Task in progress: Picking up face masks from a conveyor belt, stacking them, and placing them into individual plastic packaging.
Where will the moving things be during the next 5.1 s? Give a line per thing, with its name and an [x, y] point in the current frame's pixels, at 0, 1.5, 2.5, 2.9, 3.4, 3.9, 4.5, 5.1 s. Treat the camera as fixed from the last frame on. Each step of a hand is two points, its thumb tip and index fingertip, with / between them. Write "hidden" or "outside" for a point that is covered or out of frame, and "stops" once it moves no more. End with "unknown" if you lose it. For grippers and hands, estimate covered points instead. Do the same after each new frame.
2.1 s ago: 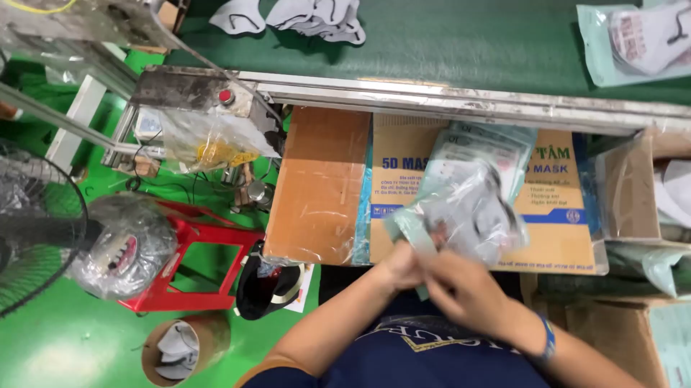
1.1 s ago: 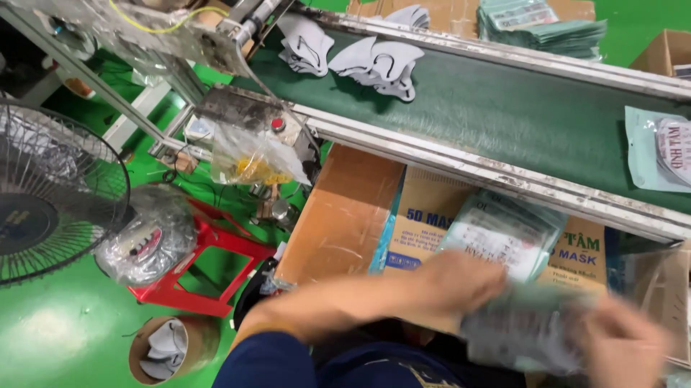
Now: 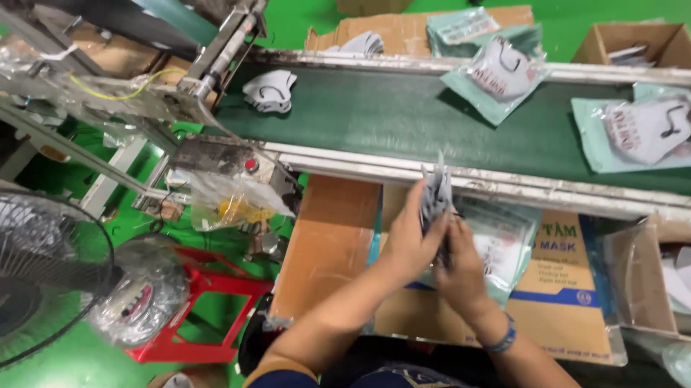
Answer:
mint-green plastic mask pouch: [491, 246] [491, 246] [491, 246] [478, 270] [480, 270] [497, 288] [447, 378] [481, 374]
stack of grey face masks: [436, 205] [422, 301] [429, 343] [453, 376] [469, 387] [424, 304] hidden hidden
left hand: [441, 220]/[420, 180] [406, 313]/[405, 269] [408, 356]/[417, 331] [439, 369]/[454, 332] [441, 365]/[456, 352] [431, 299]/[437, 283] [477, 387]/[487, 364] [446, 347]/[448, 340]
right hand: [440, 250]/[451, 214] [439, 356]/[443, 285] [452, 350]/[436, 334] [480, 321]/[478, 311] [472, 289]/[462, 285] [440, 315]/[440, 287] [459, 361]/[470, 300] [502, 356]/[488, 338]

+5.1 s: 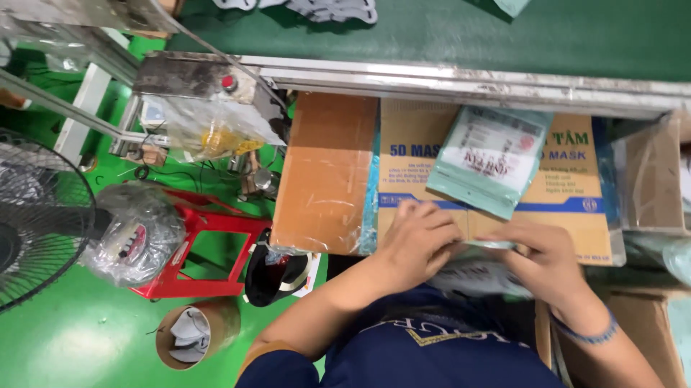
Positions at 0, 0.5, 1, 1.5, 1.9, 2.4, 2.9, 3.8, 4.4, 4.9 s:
mint-green plastic mask pouch: [483, 269] [559, 43] stops
stack of grey face masks: [333, 10] [333, 10] outside [477, 117] [454, 189] [405, 199] [399, 213] [404, 206] [397, 209] [398, 212]
left hand: [447, 250]/[449, 243] [432, 27]/outside [335, 9]/outside [467, 162]/[446, 109] [441, 210]/[444, 167] [404, 228]/[391, 159] [388, 229]/[379, 184] [406, 225]/[413, 211] [396, 228]/[399, 210] [400, 232]/[403, 211]
right hand: [501, 253]/[487, 238] [611, 186]/[604, 184] [553, 198]/[552, 193] [479, 164]/[489, 135] [452, 200]/[458, 178] [426, 239]/[424, 186] [419, 240]/[419, 195] [441, 221]/[442, 215] [437, 218]/[441, 214] [435, 220]/[441, 214]

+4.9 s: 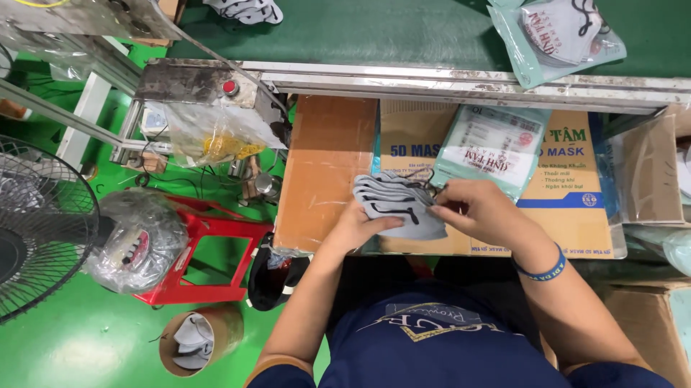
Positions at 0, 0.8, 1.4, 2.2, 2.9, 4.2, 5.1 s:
mint-green plastic mask pouch: [490, 153] [490, 153] [490, 153] [496, 150] [510, 170] [429, 270] [578, 24]
stack of grey face masks: [399, 203] [396, 208] [433, 233] [468, 252] [446, 189] hidden hidden
left hand: [401, 225]/[403, 203] [393, 218]/[389, 181] [410, 248]/[417, 218] [466, 250]/[476, 224] [443, 185]/[446, 172] [431, 241]/[425, 234] [399, 26]/outside
right hand: [436, 212]/[441, 206] [417, 224]/[400, 190] [455, 247]/[448, 206] [476, 185]/[466, 171] [454, 205]/[457, 165] [473, 232]/[467, 224] [670, 31]/outside

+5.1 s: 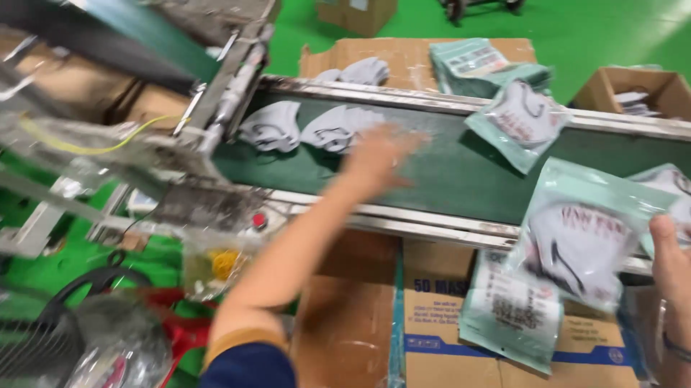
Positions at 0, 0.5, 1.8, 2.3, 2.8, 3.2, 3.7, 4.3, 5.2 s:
mint-green plastic mask pouch: [583, 235] [577, 281] stops
mint-green plastic mask pouch: [513, 313] [513, 313] [513, 313] [513, 313] [499, 317] [497, 312] [527, 379] outside outside
stack of grey face masks: [342, 128] [260, 219] [412, 350] [482, 376] outside outside [456, 361] hidden hidden
left hand: [408, 184]/[423, 136] [273, 226]/[274, 211] [401, 372]/[404, 332] outside/[447, 363] outside/[468, 379] outside/[474, 385] [442, 376]/[450, 357] outside outside
right hand: [655, 237]/[673, 228] [394, 337]/[394, 301] outside/[431, 331] [449, 387]/[444, 363] [507, 377]/[511, 371] [497, 353]/[493, 336] [515, 361]/[498, 346] outside outside

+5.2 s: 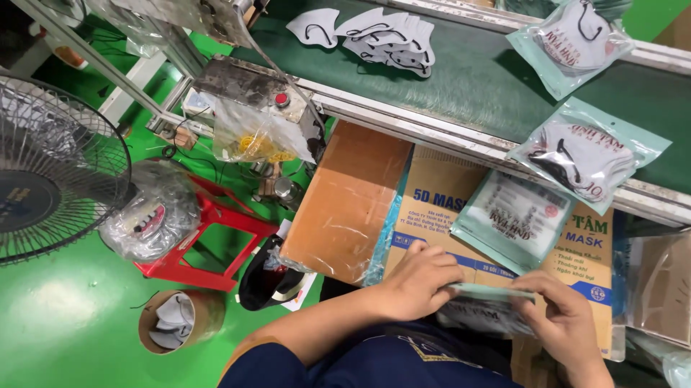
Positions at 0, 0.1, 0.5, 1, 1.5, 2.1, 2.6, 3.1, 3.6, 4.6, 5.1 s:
mint-green plastic mask pouch: [486, 309] [484, 309] [487, 310] [581, 120] stops
mint-green plastic mask pouch: [512, 220] [512, 220] [512, 220] [512, 220] [512, 220] [512, 220] [512, 220] [512, 220] [512, 220] [527, 223] [540, 250]
stack of grey face masks: [389, 41] [389, 41] [389, 41] [389, 41] [415, 22] [486, 210] [448, 263] [447, 273] [491, 275] [513, 317] [498, 271]
left hand: [455, 294]/[458, 287] [457, 297]/[461, 285] [459, 295]/[454, 288] [485, 94]/[494, 53] [405, 58]/[420, 51] [441, 229]/[434, 150] [425, 272]/[432, 210] [427, 279]/[434, 241] [439, 313]/[455, 247] [459, 296]/[477, 282] [441, 253]/[454, 246]
right hand: [518, 301]/[518, 289] [514, 303]/[511, 289] [523, 314]/[517, 299] unknown

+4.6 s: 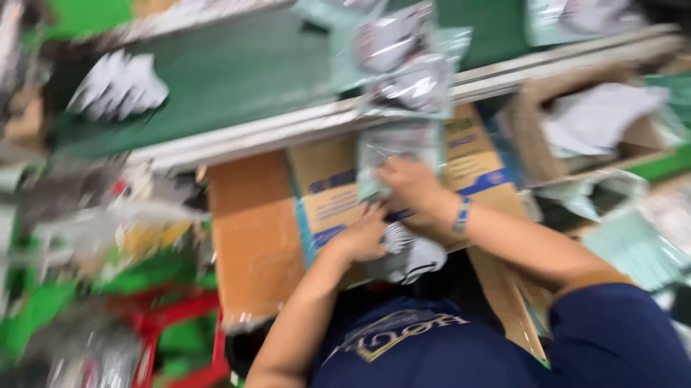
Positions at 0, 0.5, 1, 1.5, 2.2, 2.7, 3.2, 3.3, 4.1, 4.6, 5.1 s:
mint-green plastic mask pouch: [397, 156] [413, 176] [386, 221] [401, 269] [369, 44] stops
stack of grey face masks: [408, 254] [354, 234] hidden hidden hidden hidden hidden hidden hidden hidden hidden
stack of grey face masks: [119, 86] [119, 86] [119, 86] [119, 86] [119, 86] [173, 66] [311, 144] [327, 177] [353, 248] [352, 227] [338, 250]
left hand: [384, 251]/[393, 229] [340, 231]/[348, 218] [364, 241]/[372, 225] [375, 272]/[363, 245] [296, 84]/[276, 61] [194, 83]/[186, 62] [314, 162]/[305, 138] [323, 206]/[306, 167] [325, 273]/[305, 248] [333, 260]/[330, 253] [338, 261]/[319, 209]
right hand: [392, 189]/[381, 177] [369, 206]/[372, 195] [362, 271]/[348, 257] [397, 257]/[391, 253] [454, 172]/[449, 174] [429, 171]/[424, 169] [320, 201]/[319, 144] [350, 209]/[339, 173] [377, 251]/[368, 241] [379, 220]/[365, 215] [355, 253]/[342, 222]

